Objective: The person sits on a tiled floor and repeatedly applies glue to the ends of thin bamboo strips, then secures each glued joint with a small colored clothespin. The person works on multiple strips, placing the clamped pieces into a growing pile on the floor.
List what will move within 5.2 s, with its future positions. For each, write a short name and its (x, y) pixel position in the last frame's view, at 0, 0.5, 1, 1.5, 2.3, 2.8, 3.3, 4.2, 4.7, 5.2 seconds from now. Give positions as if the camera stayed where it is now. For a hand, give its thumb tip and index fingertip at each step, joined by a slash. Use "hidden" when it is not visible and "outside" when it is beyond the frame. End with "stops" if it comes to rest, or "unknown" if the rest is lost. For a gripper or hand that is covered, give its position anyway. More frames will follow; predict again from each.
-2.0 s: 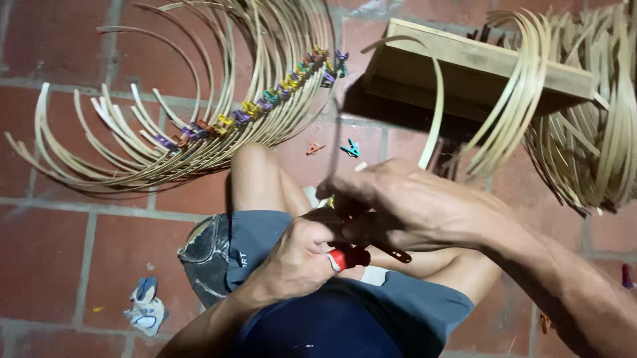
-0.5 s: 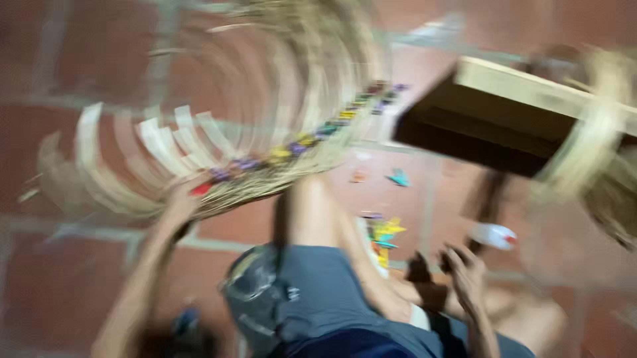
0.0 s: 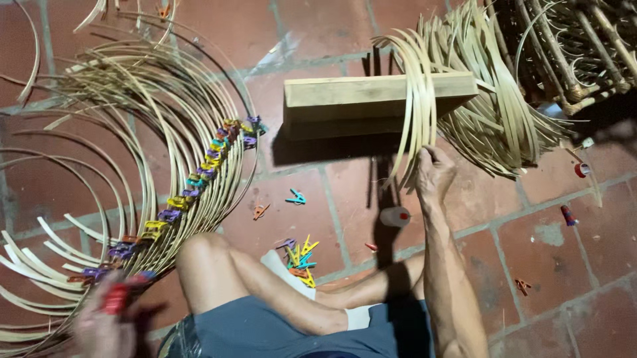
curved bamboo strip: hidden hidden (415, 115) (359, 146) (361, 87) (348, 162) (371, 128) (303, 176) (297, 184) (299, 175)
curved bamboo strip: hidden (396, 128) (369, 102) (348, 131) (297, 312) (258, 272) (266, 270) (304, 264) (313, 253) (304, 254)
left hand: (113, 296)/(117, 278) (378, 176)/(367, 160) (373, 181)/(373, 178) (364, 245)/(363, 239) (180, 168)/(186, 134) (308, 315)/(300, 284) (312, 302)/(311, 278) (353, 314)/(342, 283) (337, 301)/(327, 261) (342, 315)/(327, 273)
right hand: (424, 148)/(424, 145) (405, 154)/(408, 154) (408, 153)/(411, 150) (367, 210)/(364, 208) (381, 238)/(383, 232) (341, 198)/(339, 195) (349, 228)/(346, 210) (341, 310)/(350, 247) (397, 225)/(419, 216) (391, 217)/(408, 200)

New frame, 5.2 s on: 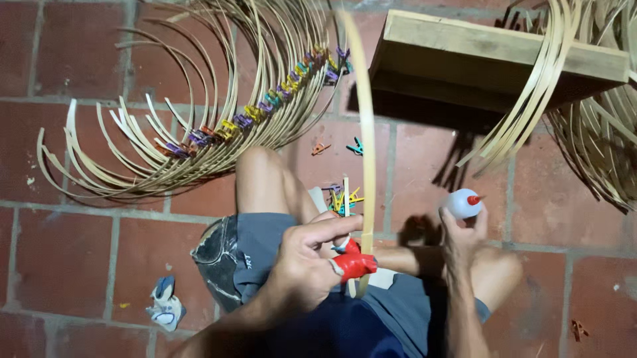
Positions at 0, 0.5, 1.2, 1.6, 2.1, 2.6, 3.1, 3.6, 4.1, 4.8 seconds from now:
white glue bottle with red nozzle: (462, 205) (437, 246) (439, 244) (463, 213) (463, 192) (459, 202) stops
curved bamboo strip: (366, 119) (383, 124) (388, 127) (394, 128) (318, 106) (356, 114) (393, 120) (401, 118) (376, 112) (392, 105)
curved bamboo strip: (346, 199) (332, 195) (327, 195) (336, 195) (336, 215) (337, 204) (338, 203) (337, 197) (323, 201) (319, 210)
yellow clothespin: hidden hidden hidden hidden hidden hidden (391, 253) (390, 258) (365, 250) hidden
teal clothespin: (355, 147) (355, 147) (355, 147) (355, 147) (355, 147) (355, 147) (355, 147) (355, 147) (346, 152) (283, 237)
left hand: (366, 266)/(363, 225) (373, 265)/(376, 222) (375, 268)/(381, 222) (373, 271)/(380, 227) (318, 252)/(320, 215) (335, 263)/(336, 228) (356, 275)/(363, 239) (355, 277)/(365, 241) (331, 269)/(340, 238) (343, 274)/(349, 263)
right hand: (444, 209)/(470, 197) (439, 273)/(459, 226) (461, 285)/(457, 230) (456, 235)/(489, 195) (449, 204)/(465, 202) (362, 206)/(364, 197) (414, 265)/(414, 249) (410, 277)/(414, 247) (343, 160)/(351, 154) (325, 256)/(294, 236)

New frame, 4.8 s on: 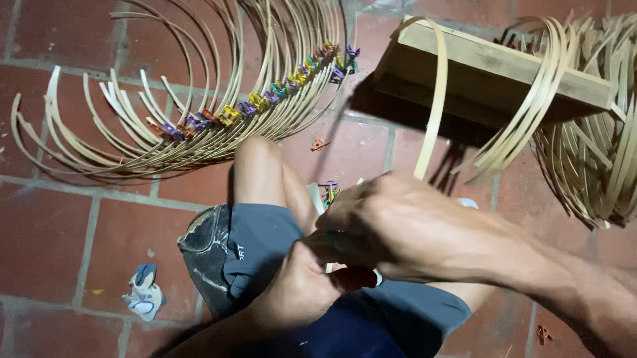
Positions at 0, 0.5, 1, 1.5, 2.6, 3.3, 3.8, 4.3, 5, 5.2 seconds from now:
curved bamboo strip: (436, 114) (408, 98) outside (221, 157) (225, 161) hidden hidden hidden hidden hidden
curved bamboo strip: (347, 210) (343, 216) outside (29, 156) (51, 191) hidden hidden hidden hidden hidden
curved bamboo strip: hidden hidden hidden hidden hidden hidden hidden (526, 126) (498, 118) (404, 153)
teal clothespin: (336, 237) (295, 243) outside (157, 140) (165, 138) stops
left hand: (366, 277)/(373, 267) (344, 265)/(349, 256) (26, 102)/(22, 84) (153, 158)/(164, 149) (153, 152)/(153, 135) (295, 222)/(359, 208) (331, 235)/(352, 234) (326, 231)/(336, 236) (391, 174)/(407, 177) (395, 75)/(418, 78)
right hand: (363, 258)/(332, 235) (344, 254)/(295, 179) (427, 213)/(426, 207) (422, 236)/(419, 232) (397, 237)/(394, 232) (374, 262)/(373, 245) (521, 184)/(520, 179) (499, 174)/(496, 180) (476, 223)/(480, 208) (425, 264)/(428, 255)

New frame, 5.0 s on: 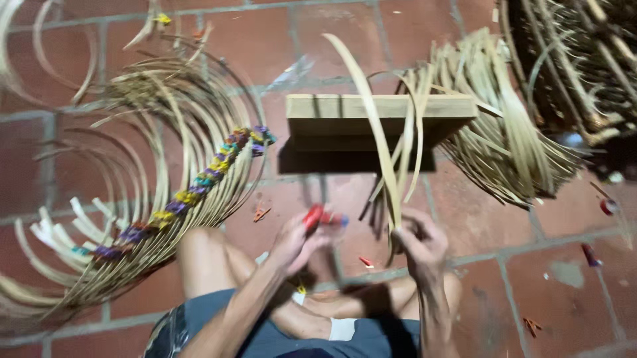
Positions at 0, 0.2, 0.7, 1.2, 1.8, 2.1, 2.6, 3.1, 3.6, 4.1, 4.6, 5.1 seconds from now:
white glue bottle with red nozzle: (407, 228) (407, 228) (407, 228) (407, 228) (407, 228) (407, 228) (407, 228) (407, 228) (407, 228) (404, 218) (383, 276) (384, 277)
curved bamboo strip: (380, 139) (321, 190) (277, 213) (396, 107) (331, 138) (330, 133) (334, 121) (311, 168) (302, 185) (281, 187) (331, 183) (337, 183)
curved bamboo strip: hidden (300, 203) (269, 210) (241, 208) (245, 230) (240, 233) (229, 245) (304, 232) (305, 245) (310, 261) (303, 245) (301, 247)
left hand: (314, 212)/(330, 210) (281, 133)/(302, 130) (197, 96)/(218, 100) (215, 246)/(232, 207) (289, 261)/(285, 235) (288, 261)/(282, 235) (292, 264)/(293, 233) (323, 287)/(319, 252) (315, 297)/(311, 266) (301, 309)/(301, 273) (336, 307)/(336, 269) (346, 308)/(344, 266)
right hand: (399, 231)/(399, 217) (372, 284)/(372, 274) (362, 290)/(362, 282) (378, 179)/(375, 185) (323, 169)/(321, 173) (322, 172)/(321, 175) (308, 237)/(311, 200) (321, 267)/(310, 224) (400, 236)/(414, 230) (398, 217)/(415, 209) (397, 305)/(401, 256) (407, 309)/(395, 256)

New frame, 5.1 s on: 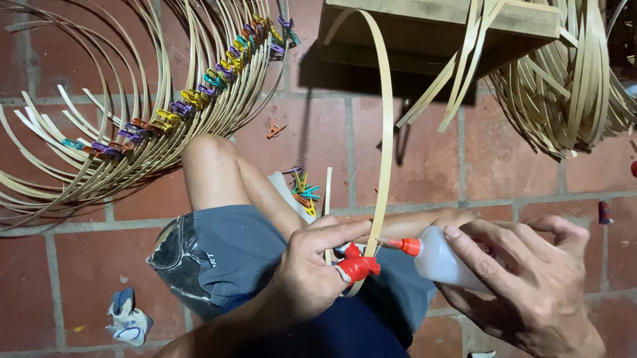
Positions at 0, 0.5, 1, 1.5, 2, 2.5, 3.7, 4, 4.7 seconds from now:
white glue bottle with red nozzle: (450, 259) (453, 245) (446, 187) (436, 182) stops
curved bamboo strip: (387, 124) (387, 123) (326, 123) (328, 115) (370, 115) (386, 114) (346, 111) (333, 118) (355, 78)
curved bamboo strip: (328, 194) (329, 193) (337, 225) (326, 233) (320, 191) (316, 194) (295, 193) (292, 184) (286, 207)
yellow clothespin: hidden hidden hidden hidden (372, 206) (365, 253) (340, 235) (339, 236) (342, 245)
purple clothespin: hidden hidden hidden hidden (288, 171) (288, 171) (357, 178) (373, 180) (294, 238)
left hand: (371, 270)/(376, 224) (367, 269)/(374, 227) (313, 267)/(317, 225) (304, 262)/(314, 229) (329, 261)/(341, 231) (337, 267)/(346, 237) (312, 256)/(315, 224) (313, 261)/(307, 205) (304, 266)/(314, 248)
right hand: (440, 283)/(447, 227) (445, 272)/(461, 211) (434, 187)/(455, 184) (318, 182)/(316, 168) (388, 221)/(376, 199) (390, 266)/(373, 239) (345, 161)/(349, 144) (360, 191)/(339, 164) (277, 220)/(264, 193)

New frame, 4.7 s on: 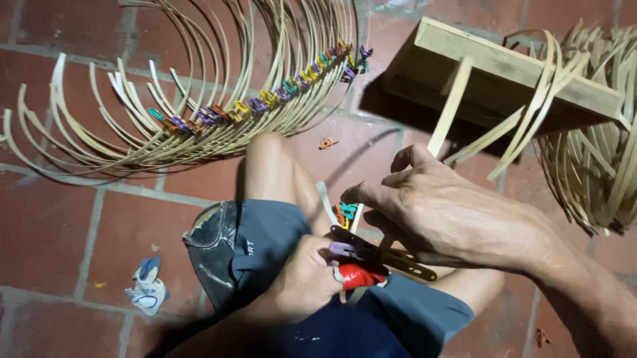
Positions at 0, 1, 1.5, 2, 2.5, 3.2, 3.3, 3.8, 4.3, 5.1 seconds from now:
curved bamboo strip: (449, 111) (204, 162) hidden hidden hidden hidden hidden hidden hidden hidden
curved bamboo strip: (356, 219) outside hidden hidden hidden hidden hidden hidden hidden hidden
curved bamboo strip: hidden hidden hidden (548, 126) (477, 92) (621, 95) (615, 98) (620, 104) outside (428, 144)
curved bamboo strip: hidden hidden hidden (556, 129) (412, 113) (438, 177) (440, 195) (395, 197) (389, 212) (402, 310)
purple clothespin: (346, 250) (145, 136) hidden hidden hidden hidden hidden hidden hidden hidden
left hand: (368, 279)/(379, 263) (122, 141)/(133, 134) (142, 149)/(142, 134) (322, 176)/(327, 166) (403, 57)/(422, 69) (405, 212)/(430, 174) (408, 231)/(437, 191) (406, 241)/(441, 207) (438, 255)/(475, 223) (401, 288)/(408, 250)
right hand: (366, 230)/(352, 203) (418, 230)/(417, 225) (501, 209)/(495, 211) (512, 172)/(509, 171) (426, 239)/(425, 244) (557, 162)/(549, 150) (557, 155)/(548, 143) (532, 174)/(521, 164) (504, 233)/(515, 197) (422, 276)/(419, 227)

